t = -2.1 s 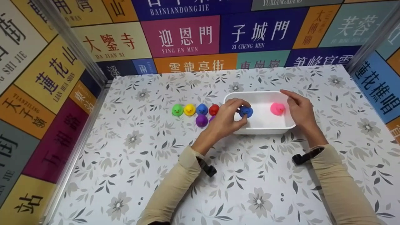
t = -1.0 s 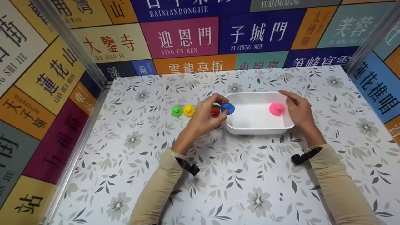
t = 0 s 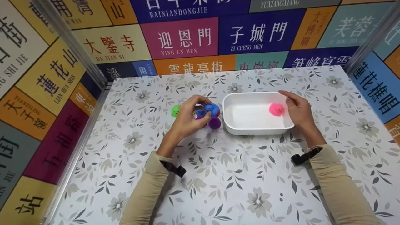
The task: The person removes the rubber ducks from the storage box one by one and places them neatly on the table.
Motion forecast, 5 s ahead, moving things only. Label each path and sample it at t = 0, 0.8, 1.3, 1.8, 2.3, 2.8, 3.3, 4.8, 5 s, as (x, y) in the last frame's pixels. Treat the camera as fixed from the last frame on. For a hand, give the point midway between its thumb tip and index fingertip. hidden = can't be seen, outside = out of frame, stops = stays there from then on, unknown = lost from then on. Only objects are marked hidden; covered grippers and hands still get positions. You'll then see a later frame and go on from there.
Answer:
blue rubber duck: (212, 109) (199, 111) (192, 114) (190, 120) stops
left hand: (214, 106) (202, 108) (196, 112) (196, 117) (193, 119) (193, 119) (198, 118) (229, 103) (234, 103)

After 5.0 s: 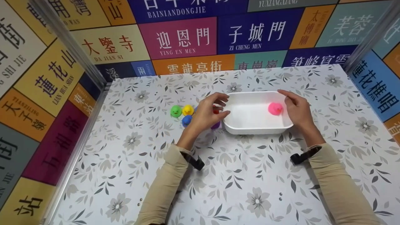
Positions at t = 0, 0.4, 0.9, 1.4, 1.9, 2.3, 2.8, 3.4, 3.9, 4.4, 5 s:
pink rubber duck: (275, 109) (275, 109) (275, 109) (275, 109) (275, 109) (275, 109) (275, 112) (272, 112) (271, 110) (268, 108) (260, 107)
left hand: (233, 102) (246, 104) (260, 106) (271, 106) (280, 107) (282, 105) (281, 108) (278, 107) (278, 105) (275, 105) (268, 103)

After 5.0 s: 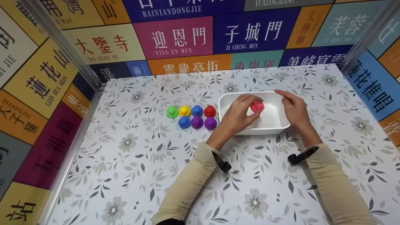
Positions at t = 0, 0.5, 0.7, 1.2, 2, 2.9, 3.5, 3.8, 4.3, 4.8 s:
pink rubber duck: (257, 107) (245, 107) (241, 108) (234, 110) (220, 108) (207, 106) (191, 107) (184, 109) (174, 115) (170, 120)
left hand: (265, 104) (253, 105) (248, 105) (241, 108) (227, 105) (213, 102) (196, 103) (189, 105) (180, 110) (177, 117)

